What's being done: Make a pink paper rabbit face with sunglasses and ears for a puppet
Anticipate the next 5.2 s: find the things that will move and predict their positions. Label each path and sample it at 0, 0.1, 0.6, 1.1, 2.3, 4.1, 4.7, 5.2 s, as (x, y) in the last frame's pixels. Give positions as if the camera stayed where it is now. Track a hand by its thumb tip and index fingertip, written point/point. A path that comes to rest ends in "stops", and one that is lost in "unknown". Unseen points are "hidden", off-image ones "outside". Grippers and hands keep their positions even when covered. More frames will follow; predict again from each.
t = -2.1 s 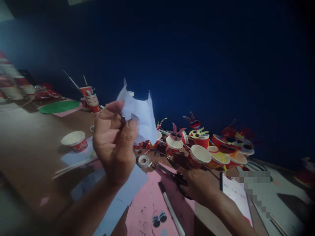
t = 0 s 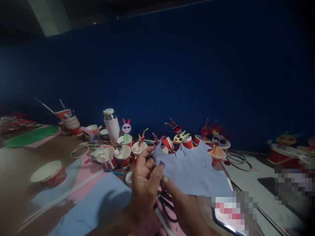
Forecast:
light blue paper sheet with jagged edges: (190, 169) (190, 168) (192, 164) (185, 160) (186, 162) (188, 164) stops
left hand: (163, 162)/(152, 146) (162, 161)/(153, 146) (168, 168)/(167, 162) (166, 164)/(166, 163) (164, 165)/(163, 166) (165, 165)/(163, 168) (165, 164)/(162, 169) (163, 164)/(160, 169)
right hand: (164, 176)/(160, 175) (165, 174)/(163, 176) (170, 177)/(168, 185) (165, 174)/(165, 176) (165, 174)/(165, 177) unknown

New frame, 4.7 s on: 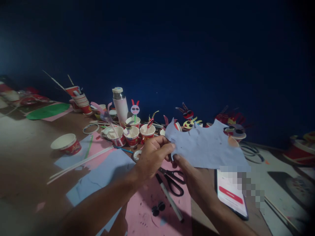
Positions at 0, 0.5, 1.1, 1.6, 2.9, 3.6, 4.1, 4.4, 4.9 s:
light blue paper sheet with jagged edges: (206, 147) (204, 147) (178, 134) (155, 117) (129, 110) (141, 116) (142, 117) stops
black-handled scissors: (168, 176) (168, 176) (168, 176) (168, 176) (170, 167) (168, 167) stops
left hand: (177, 145)/(174, 150) (175, 145)/(171, 149) (167, 137)/(164, 141) (148, 123)/(144, 127) (130, 113)/(129, 119) (145, 121)/(145, 122) (147, 122)/(148, 126) (149, 123)/(149, 127) (151, 124)/(151, 129)
right hand: (176, 155)/(175, 162) (175, 155)/(174, 160) (166, 159)/(168, 161) (181, 165)/(181, 169) (174, 180)/(167, 164) (163, 185)/(162, 169) (164, 184)/(164, 165) stops

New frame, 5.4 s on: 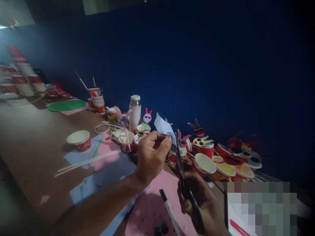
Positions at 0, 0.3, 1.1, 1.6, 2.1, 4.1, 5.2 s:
light blue paper sheet with jagged edges: (165, 129) (166, 129) (169, 133) (177, 138) (173, 136) (176, 145) (174, 148)
black-handled scissors: (184, 182) (184, 181) (184, 181) (186, 181) (187, 178) (199, 180) (201, 182)
left hand: (172, 137)/(170, 141) (172, 137)/(170, 140) (170, 136)/(168, 141) (173, 141)/(169, 144) (173, 142)/(172, 141) (172, 154)/(172, 151) (172, 158)/(172, 158)
right hand: (181, 201)/(179, 182) (177, 198)/(180, 181) (177, 191)/(181, 184) (178, 192)/(182, 182) (180, 194)/(184, 182) (199, 201)/(198, 186) (196, 195)/(197, 185)

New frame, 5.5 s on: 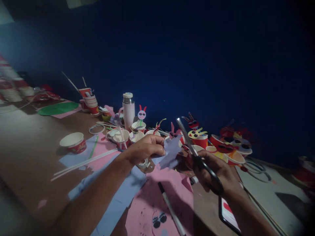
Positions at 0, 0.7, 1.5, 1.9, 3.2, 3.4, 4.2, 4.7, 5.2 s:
light blue paper sheet with jagged edges: (170, 151) (180, 147) (176, 150) stops
black-handled scissors: (199, 163) (187, 155) (219, 146) (217, 146) (196, 158) (196, 163) (192, 168) stops
small light blue paper cutout: hidden (173, 179) (191, 158) (186, 157) (161, 132) (158, 130) (164, 137) (162, 136) (161, 135)
left hand: (166, 155)/(162, 154) (180, 177)/(179, 178) (201, 165)/(197, 166) (196, 160)/(191, 163) (165, 134)/(163, 134) (162, 132)/(159, 132) (167, 140)/(165, 140) stops
right hand: (196, 171)/(193, 162) (182, 172)/(182, 157) (199, 156)/(208, 147) (195, 157)/(205, 149) (198, 171)/(186, 159) (204, 180)/(190, 169) (195, 184)/(186, 171) (191, 184)/(183, 172) (190, 184)/(182, 166)

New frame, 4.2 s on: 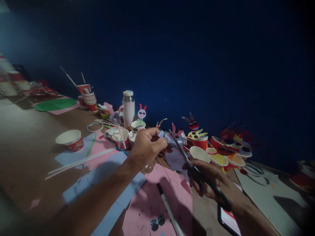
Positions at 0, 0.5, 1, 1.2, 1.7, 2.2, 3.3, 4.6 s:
black-handled scissors: (194, 170) (194, 171) (194, 169) (194, 170) (194, 170) (194, 171) (196, 176) (193, 158)
small light blue paper cutout: (166, 138) (163, 137) (163, 136) (163, 135) (165, 139) (166, 140) (168, 146) (166, 139)
left hand: (169, 141)/(167, 141) (170, 142)/(169, 140) (169, 141)/(168, 140) (168, 141)/(167, 140) (169, 143)/(169, 143) (171, 146)/(172, 147) (170, 148)/(169, 149) (169, 141)/(167, 142)
right hand: (198, 189)/(188, 174) (194, 188)/(184, 174) (192, 187)/(183, 168) (192, 189)/(183, 170) (195, 191)/(187, 177) (198, 192)/(187, 170) (190, 188)/(184, 172) (187, 165)/(184, 161)

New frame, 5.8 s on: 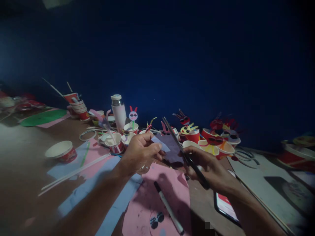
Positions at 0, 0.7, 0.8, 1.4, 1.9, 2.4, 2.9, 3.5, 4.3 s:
black-handled scissors: (185, 153) (188, 168) (189, 169) (190, 169) (190, 169) (189, 170) (187, 168) (182, 161) (186, 169)
small light blue paper cutout: (160, 144) (154, 143) (154, 143) (154, 140) (152, 138) (152, 138) (152, 138) (149, 135) (157, 143)
left hand: (164, 147)/(162, 147) (157, 147)/(157, 149) (156, 147)/(157, 148) (157, 146)/(157, 148) (157, 144)/(157, 144) (157, 142)/(157, 142) (157, 141)/(156, 142) (154, 136)/(153, 138) (160, 146)/(160, 147)
right hand: (183, 172)/(180, 158) (190, 187)/(180, 171) (191, 187)/(181, 173) (187, 183)/(180, 170) (187, 181)/(178, 165) (183, 181)/(176, 166) (181, 184)/(174, 168) (177, 167)/(173, 156) (180, 181)/(174, 166)

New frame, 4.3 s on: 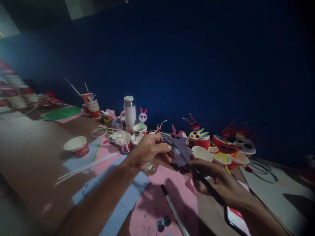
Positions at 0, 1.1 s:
black-handled scissors: (198, 174) (180, 171)
left hand: (174, 148)/(173, 149) (170, 143)/(168, 144)
right hand: (191, 185)/(185, 170) (184, 181)/(174, 164)

